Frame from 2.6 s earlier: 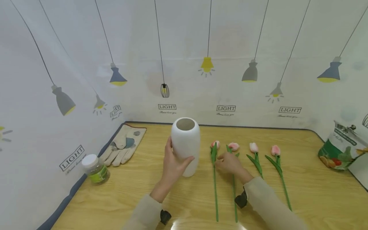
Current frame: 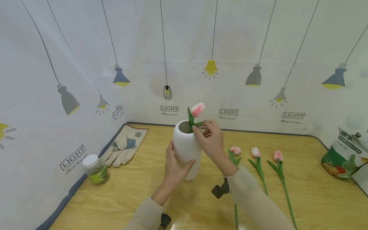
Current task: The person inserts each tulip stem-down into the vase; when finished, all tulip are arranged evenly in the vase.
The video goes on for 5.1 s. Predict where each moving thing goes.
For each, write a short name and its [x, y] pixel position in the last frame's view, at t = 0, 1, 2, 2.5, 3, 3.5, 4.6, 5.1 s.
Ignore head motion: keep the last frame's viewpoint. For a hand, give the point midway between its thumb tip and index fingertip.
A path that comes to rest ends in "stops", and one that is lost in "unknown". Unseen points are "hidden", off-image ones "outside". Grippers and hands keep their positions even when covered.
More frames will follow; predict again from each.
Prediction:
pale pink open tulip: [235, 167] [234, 172] [235, 148] [232, 98] [235, 68] [198, 109] [184, 126] [184, 126]
right hand: [195, 126] [232, 170] [233, 140] [232, 95] [235, 66] [199, 105] [243, 141] [259, 168]

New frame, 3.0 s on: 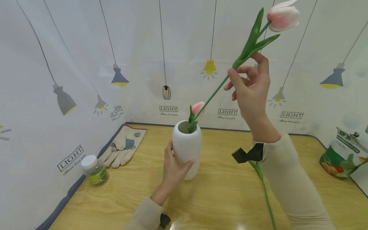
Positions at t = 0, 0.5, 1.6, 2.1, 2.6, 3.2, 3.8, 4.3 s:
pale pink open tulip: [235, 68] [197, 109] [183, 126] stops
white-pink tulip: [261, 176] [261, 176] [261, 176] [260, 174] [259, 173] [250, 157] [241, 114] [239, 73]
right hand: [234, 66] [198, 105] [242, 141] [258, 168] [255, 170] [247, 151] [241, 108] [239, 71]

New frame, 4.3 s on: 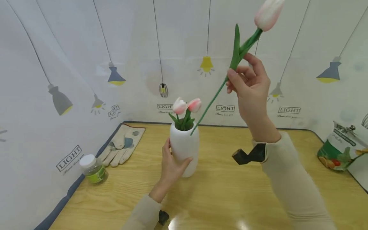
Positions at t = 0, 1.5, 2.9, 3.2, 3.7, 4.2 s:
white-pink tulip: [232, 69] [187, 125] stops
deep pink tulip: [277, 173] [277, 173] [265, 166] [251, 134] [222, 93] [201, 85]
right hand: [232, 67] [222, 134] [260, 157] [247, 131] [221, 90] [201, 82]

